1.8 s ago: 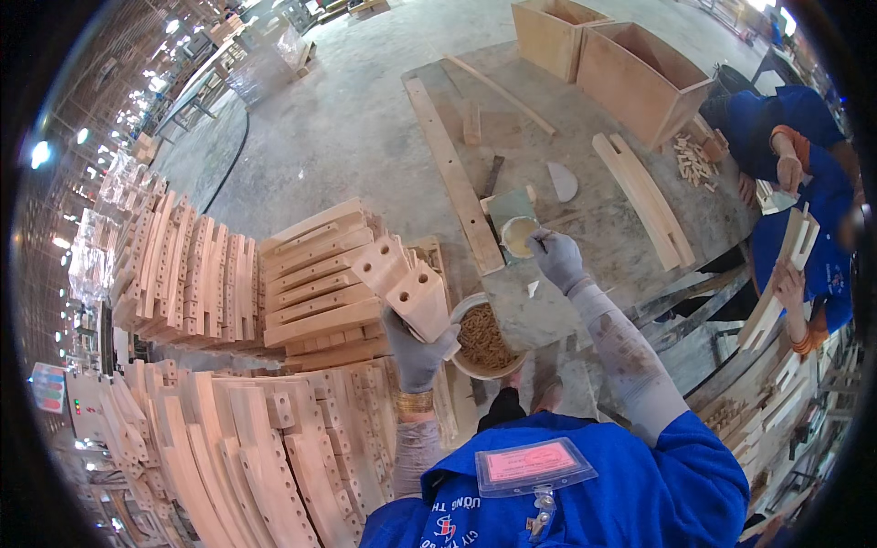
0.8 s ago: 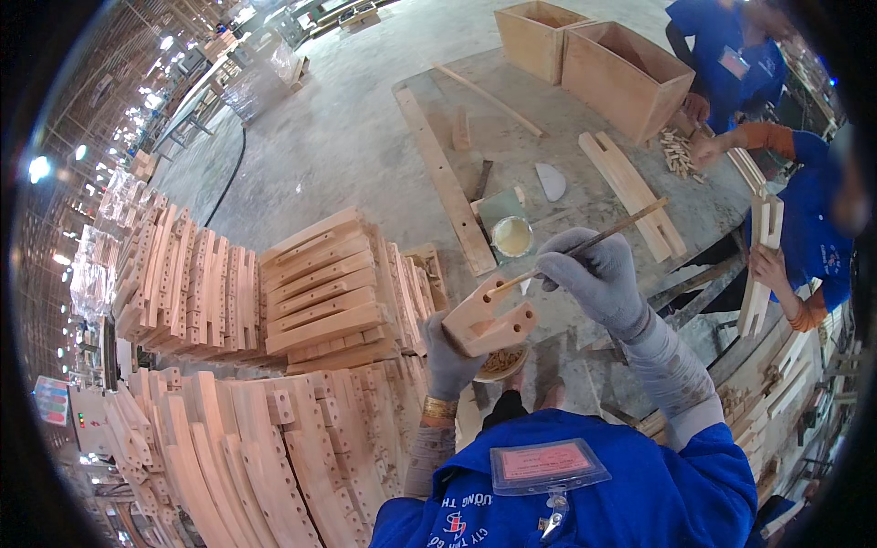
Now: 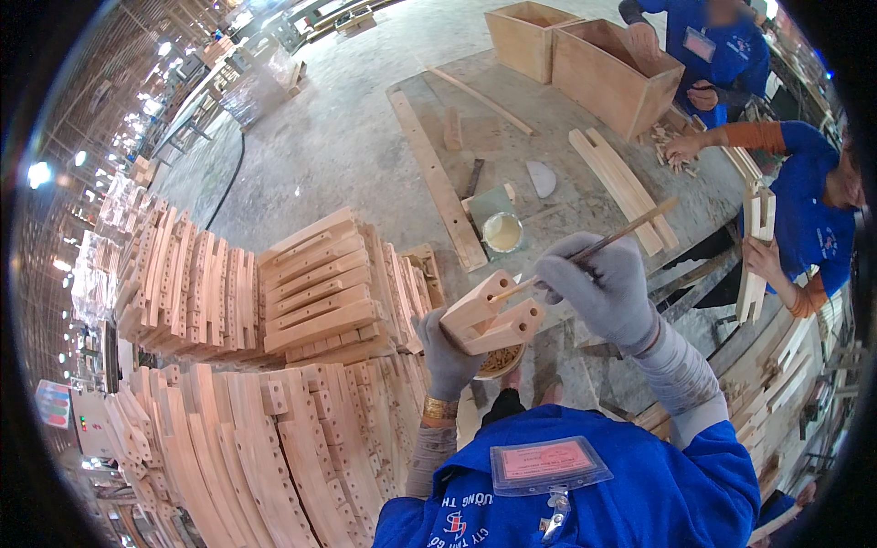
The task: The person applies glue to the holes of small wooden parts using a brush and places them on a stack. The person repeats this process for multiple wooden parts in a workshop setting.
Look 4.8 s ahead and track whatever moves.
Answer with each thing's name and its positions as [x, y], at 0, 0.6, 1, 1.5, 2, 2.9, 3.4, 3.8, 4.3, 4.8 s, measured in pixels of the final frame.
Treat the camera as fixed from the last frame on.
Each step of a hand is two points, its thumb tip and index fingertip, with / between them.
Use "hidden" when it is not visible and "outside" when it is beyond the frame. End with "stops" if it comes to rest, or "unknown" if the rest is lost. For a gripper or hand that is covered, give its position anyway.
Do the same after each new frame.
thin wooden glue brush: [585, 252] [576, 241] [580, 244] [535, 201] [522, 223] [592, 237] [604, 247] [614, 243] [598, 259] [629, 238]
pair of curved drilled wooden parts: [486, 318] [485, 318] [481, 315] [459, 318] [450, 324] [470, 302] [473, 302] [470, 301] [474, 301] [478, 298]
left hand: [483, 338]/[448, 311] [487, 335]/[446, 308] [480, 336]/[438, 309] [465, 335]/[424, 314] [452, 334]/[410, 318] [477, 324]/[430, 298] [478, 323]/[432, 299] [474, 322]/[427, 300] [479, 323]/[430, 298] [481, 322]/[430, 296]
right hand: [542, 269]/[543, 266] [532, 262]/[534, 254] [532, 264]/[536, 256] [524, 197]/[523, 203] [510, 231]/[513, 229] [568, 243]/[558, 249] [562, 259]/[560, 257] [584, 249]/[573, 256] [547, 284]/[546, 279] [595, 241]/[582, 243]

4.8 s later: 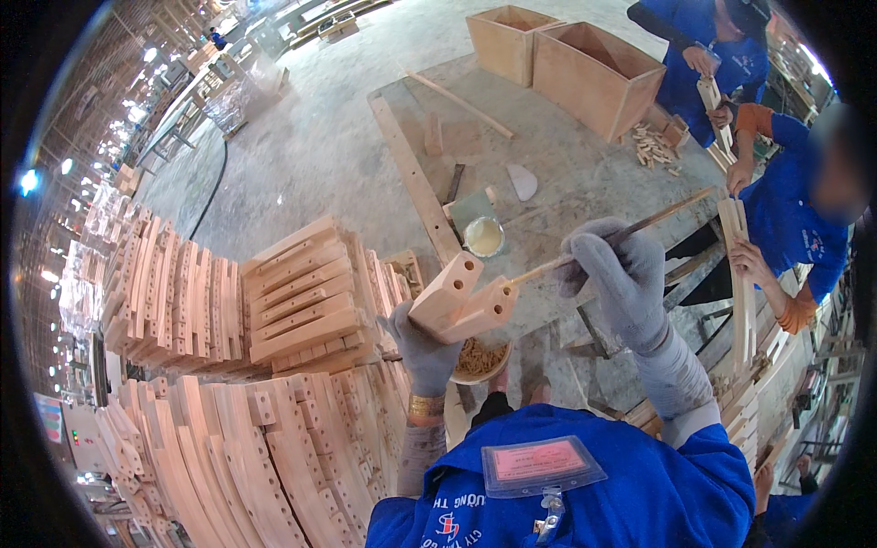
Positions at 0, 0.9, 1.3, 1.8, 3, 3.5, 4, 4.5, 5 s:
thin wooden glue brush: [610, 238] [594, 225] [621, 255] [734, 287] [656, 285] [534, 306] [499, 300] [471, 221] [622, 199]
pair of curved drilled wooden parts: [460, 303] [477, 312] [483, 307] [533, 270] [619, 203] stops
pair of curved drilled wooden parts: [304, 332] [304, 332] [304, 332] [304, 332] [304, 332] [307, 336] [309, 352] [374, 279] [600, 194]
left hand: [465, 326]/[413, 303] [476, 335]/[428, 305] [478, 331]/[438, 296] [530, 318]/[513, 263] [431, 216]/[399, 204] [340, 320]/[341, 325] [319, 347]/[319, 338] [464, 367]/[452, 344] [589, 278]/[565, 228]
right hand: [575, 242]/[562, 245] [544, 245]/[541, 248] [583, 271]/[580, 268] [720, 280]/[719, 268] [649, 304]/[644, 293] [522, 315]/[512, 300] [489, 319]/[480, 298] [449, 250]/[449, 198] [599, 176]/[596, 154]

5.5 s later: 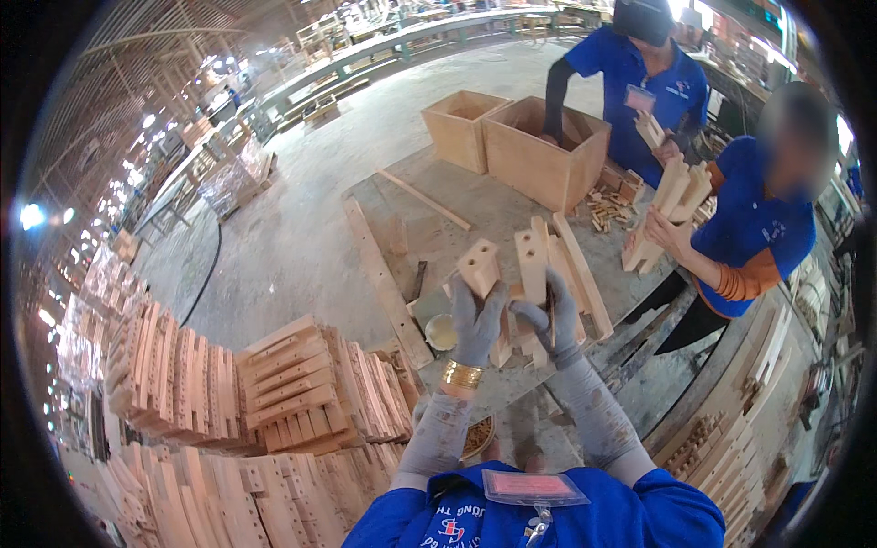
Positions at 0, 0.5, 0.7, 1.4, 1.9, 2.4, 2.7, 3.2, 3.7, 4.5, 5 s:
thin wooden glue brush: [552, 315] [557, 318] [561, 323] [547, 292] [467, 330] [473, 335] [477, 354] [474, 319] [483, 337] [480, 328] [481, 335]
pair of curved drilled wooden parts: [507, 285] [514, 283] [520, 293] [494, 301] [388, 394] [356, 407] [388, 404] [406, 395] [413, 399] stops
left hand: [499, 287]/[487, 268] [497, 271]/[490, 257] [502, 269]/[500, 253] [525, 320]/[488, 284] [419, 400]/[374, 378] [397, 411]/[343, 388] [418, 412]/[379, 392] [435, 398]/[403, 379] [450, 401]/[418, 373] [447, 405]/[416, 379] [451, 410]/[417, 383]
right hand: [519, 302]/[536, 263] [525, 309]/[548, 268] [530, 333]/[535, 287] [541, 332]/[544, 288] [455, 331]/[459, 329] [458, 337]/[458, 332] [466, 353]/[464, 350] [492, 308]/[485, 314] [451, 353]/[452, 348] [448, 343]/[451, 344] [450, 352]/[455, 349]

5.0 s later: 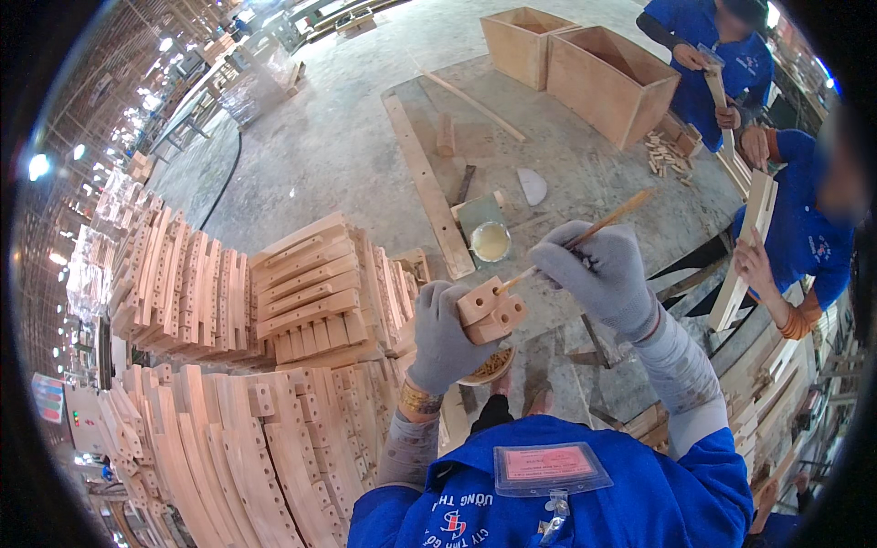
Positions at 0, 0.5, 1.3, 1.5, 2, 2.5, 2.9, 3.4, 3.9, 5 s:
thin wooden glue brush: [575, 241] [566, 248] [508, 246] [527, 241] [550, 247] [554, 257] [568, 239] [560, 240] [630, 215] [526, 239]
pair of curved drilled wooden parts: [467, 319] [462, 320] [431, 320] [434, 314] [441, 308] [441, 310] [440, 309] [442, 310] [385, 304] [409, 294]
left hand: [502, 330]/[472, 293] [492, 328]/[460, 295] [456, 327]/[425, 300] [459, 322]/[427, 295] [466, 314]/[433, 284] [468, 316]/[436, 286] [466, 316]/[432, 287] [468, 317]/[433, 288] [434, 318]/[379, 275] [407, 325]/[407, 306]
right hand: [539, 255]/[540, 253] [532, 254]/[532, 257] [495, 250]/[498, 247] [510, 241]/[507, 243] [530, 249]/[522, 256] [527, 260]/[521, 268] [554, 231]/[542, 242] [525, 248]/[524, 256] [623, 205]/[603, 206] [509, 238]/[509, 237]

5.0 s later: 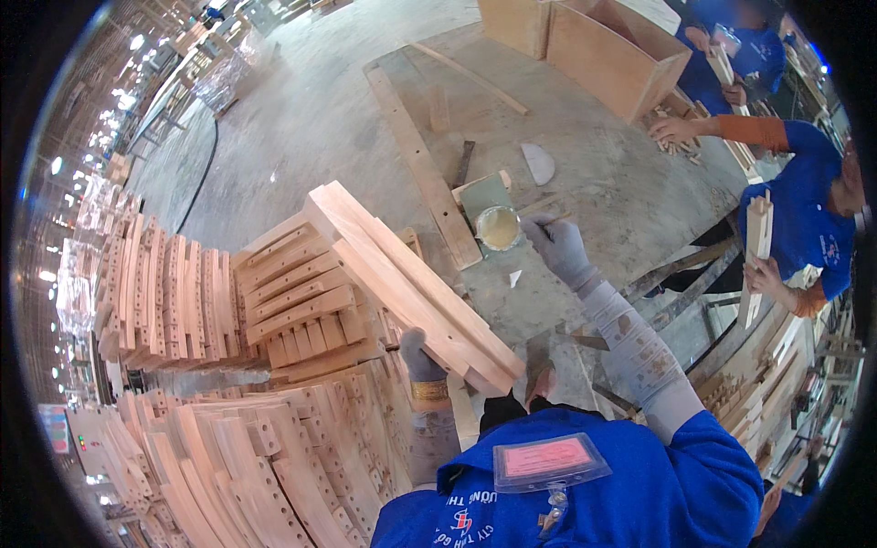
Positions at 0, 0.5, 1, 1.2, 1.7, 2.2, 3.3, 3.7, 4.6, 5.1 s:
thin wooden glue brush: [543, 226] [545, 244] [572, 234] [596, 261] [606, 292] [621, 296] [607, 278] [534, 229] [586, 280] [602, 302]
pair of curved drilled wooden parts: [415, 290] [432, 305] [432, 298] [437, 295] [445, 295] [438, 295] [427, 294] [423, 299] [433, 286] [445, 283]
left hand: [416, 327]/[412, 302] [381, 305]/[397, 275] [382, 297]/[403, 271] [380, 294]/[404, 266] [381, 294]/[403, 262] [368, 300]/[392, 265] [360, 298]/[381, 267] [360, 304]/[382, 277] [367, 291]/[393, 260] [373, 286]/[400, 259]
right hand: [524, 224]/[523, 222] [527, 244]/[524, 241] [579, 232]/[566, 229] [581, 263]/[569, 254] [564, 299]/[563, 285] [597, 297]/[584, 289] [578, 273]/[571, 266] [519, 232]/[522, 229] [568, 280]/[553, 272] [560, 307]/[557, 298]

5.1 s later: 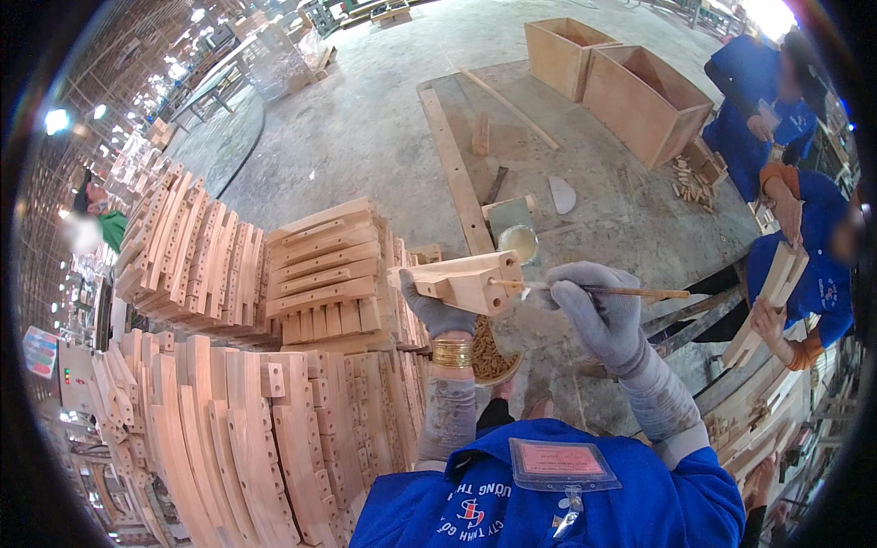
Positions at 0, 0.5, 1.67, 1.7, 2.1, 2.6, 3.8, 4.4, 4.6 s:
thin wooden glue brush: [592, 289] [599, 297] [597, 304] [597, 305] [612, 286] [587, 315] [707, 388] [695, 395] [694, 367]
pair of curved drilled wooden parts: [462, 282] [457, 280] [454, 285] [453, 286] [445, 287] [440, 291] [602, 207] [642, 213] [660, 215]
left hand: [399, 273]/[426, 255] [392, 273]/[420, 253] [388, 269]/[420, 255] [388, 270]/[419, 255] [382, 272]/[412, 258] [374, 277]/[405, 259] [592, 181]/[582, 184] [622, 199]/[616, 189] [584, 272]/[583, 250]
right hand: [556, 289]/[555, 282] [570, 298]/[564, 293] [553, 295]/[554, 289] [551, 295]/[554, 289] [577, 280]/[567, 279] [546, 317]/[546, 309] [696, 374]/[696, 366] [688, 391]/[699, 374] [678, 355]/[681, 342]

